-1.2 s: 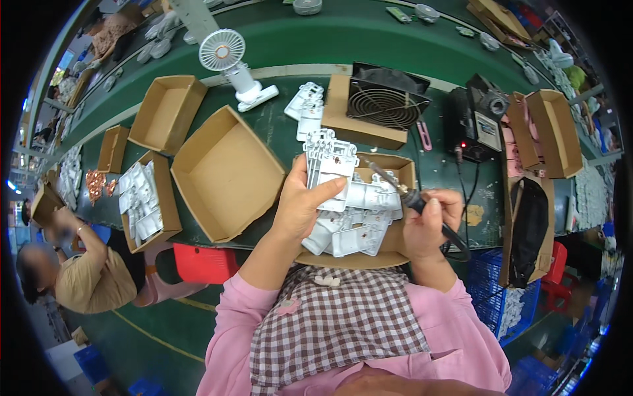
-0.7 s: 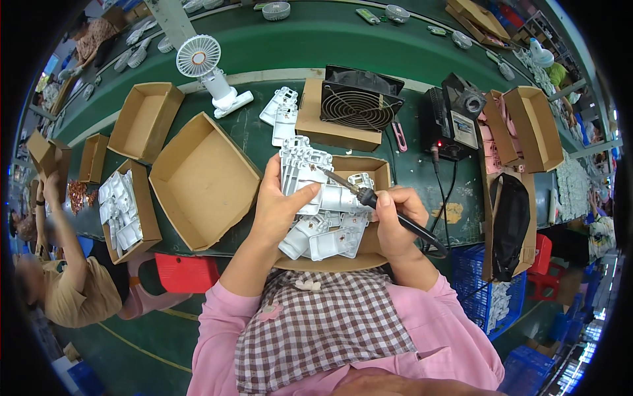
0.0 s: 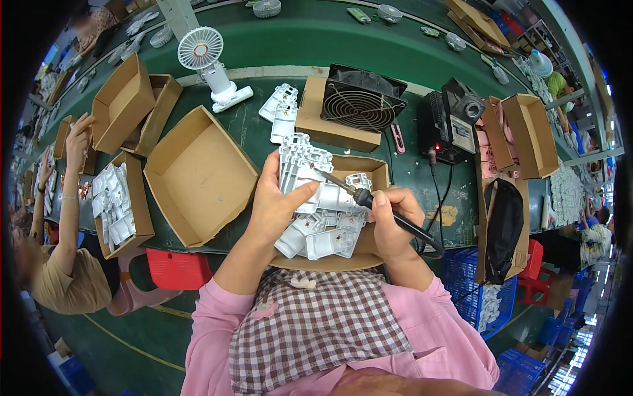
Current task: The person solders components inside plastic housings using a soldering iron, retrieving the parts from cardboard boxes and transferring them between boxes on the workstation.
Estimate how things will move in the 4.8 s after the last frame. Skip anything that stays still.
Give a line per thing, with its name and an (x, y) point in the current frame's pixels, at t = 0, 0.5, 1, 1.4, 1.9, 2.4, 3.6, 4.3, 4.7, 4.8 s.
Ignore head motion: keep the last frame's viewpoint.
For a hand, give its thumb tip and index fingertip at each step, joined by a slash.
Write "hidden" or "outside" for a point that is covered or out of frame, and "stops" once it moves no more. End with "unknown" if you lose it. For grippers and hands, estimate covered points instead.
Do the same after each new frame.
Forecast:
left hand: (317, 183)/(300, 152) (319, 186)/(301, 154) (314, 188)/(295, 152) (330, 194)/(299, 152) (305, 175)/(300, 157) (306, 177)/(299, 159) (308, 181)/(301, 163) (304, 175)/(301, 162) stops
right hand: (377, 196)/(378, 202) (380, 195)/(382, 202) (375, 193)/(376, 201) (407, 202)/(401, 203) (383, 202)/(384, 203) (371, 200)/(374, 204) (372, 198)/(374, 202) (377, 201)/(380, 203) (369, 200)/(373, 203) (369, 200)/(372, 203)

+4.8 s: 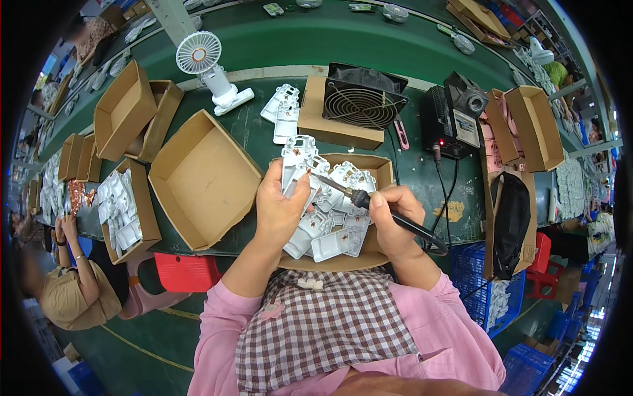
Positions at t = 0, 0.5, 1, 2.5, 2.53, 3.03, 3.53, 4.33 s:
left hand: (307, 176)/(305, 164) (306, 176)/(305, 163) (310, 180)/(308, 166) (308, 175)/(317, 170) stops

